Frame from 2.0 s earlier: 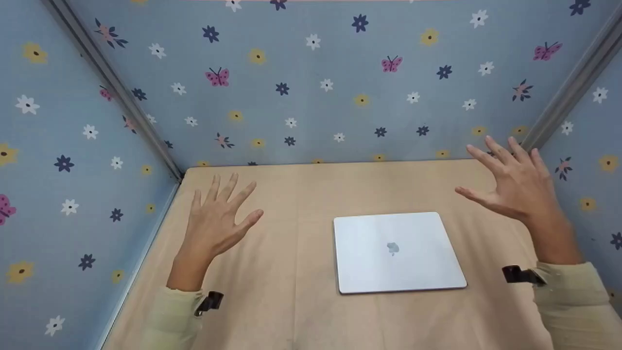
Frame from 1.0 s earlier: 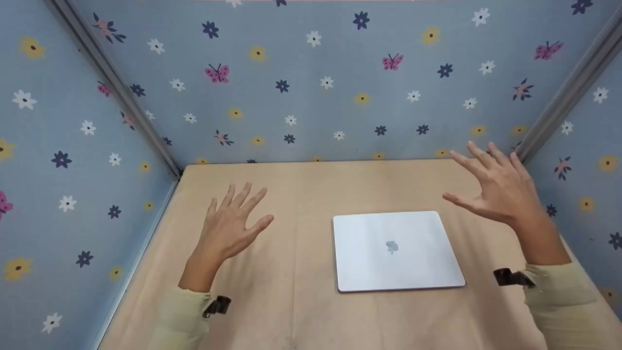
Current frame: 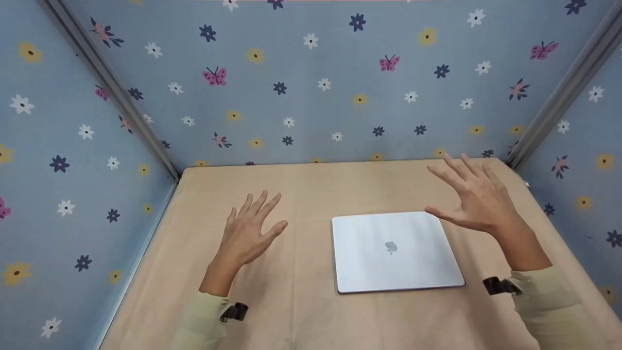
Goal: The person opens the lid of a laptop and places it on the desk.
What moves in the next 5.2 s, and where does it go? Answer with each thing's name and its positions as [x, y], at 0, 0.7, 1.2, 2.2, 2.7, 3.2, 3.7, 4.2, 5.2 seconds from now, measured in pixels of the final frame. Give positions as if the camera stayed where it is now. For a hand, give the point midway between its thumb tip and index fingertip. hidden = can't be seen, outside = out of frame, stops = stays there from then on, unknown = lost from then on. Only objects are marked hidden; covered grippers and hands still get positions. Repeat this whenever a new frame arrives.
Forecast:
left hand: [276, 205] [287, 205] [297, 210] [315, 238] [322, 251] [326, 255] [331, 258] [334, 260] [334, 265]
right hand: [422, 184] [412, 193] [405, 201] [399, 218] [394, 228] [391, 237] [388, 246] [385, 255] [383, 270]

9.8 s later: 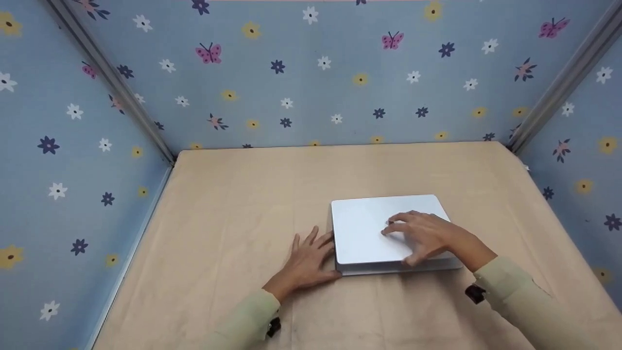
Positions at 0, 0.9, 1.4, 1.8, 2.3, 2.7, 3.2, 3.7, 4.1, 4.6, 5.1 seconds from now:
right hand: [387, 243] [387, 240] [386, 239] [386, 238] [387, 237] [387, 235] [387, 233] [387, 231] [389, 230] [390, 226] [389, 222]

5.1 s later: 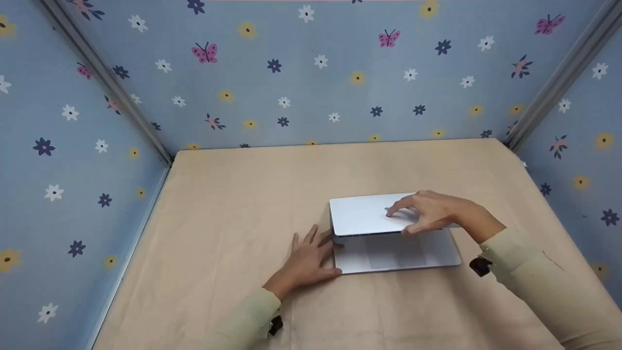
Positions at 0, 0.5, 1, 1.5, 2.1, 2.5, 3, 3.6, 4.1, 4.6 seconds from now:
right hand: [387, 220] [387, 217] [388, 212] [387, 209] [386, 205] [387, 201] [387, 198] [387, 195] [388, 191] [388, 187]

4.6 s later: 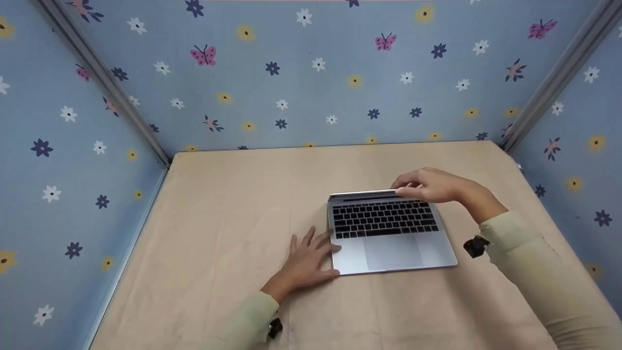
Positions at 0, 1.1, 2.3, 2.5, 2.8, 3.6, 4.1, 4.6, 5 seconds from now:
silver laptop: [390, 228] [390, 225] [389, 220] [389, 218] [390, 218] [389, 215] stops
right hand: [385, 188] [388, 182] [390, 167] [390, 166] [392, 163] [392, 153] [392, 150] [391, 145] [389, 142]

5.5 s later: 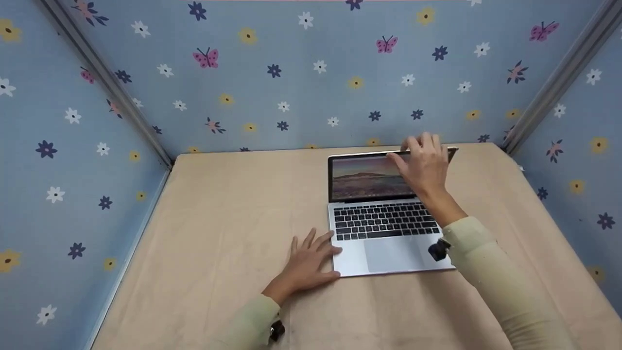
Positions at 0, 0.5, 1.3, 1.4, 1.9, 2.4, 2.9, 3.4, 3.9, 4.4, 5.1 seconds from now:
right hand: [388, 149] [388, 150] [381, 160] [381, 162] [381, 175] [376, 172] [377, 170] [375, 168] [376, 166] [376, 164] [375, 160]

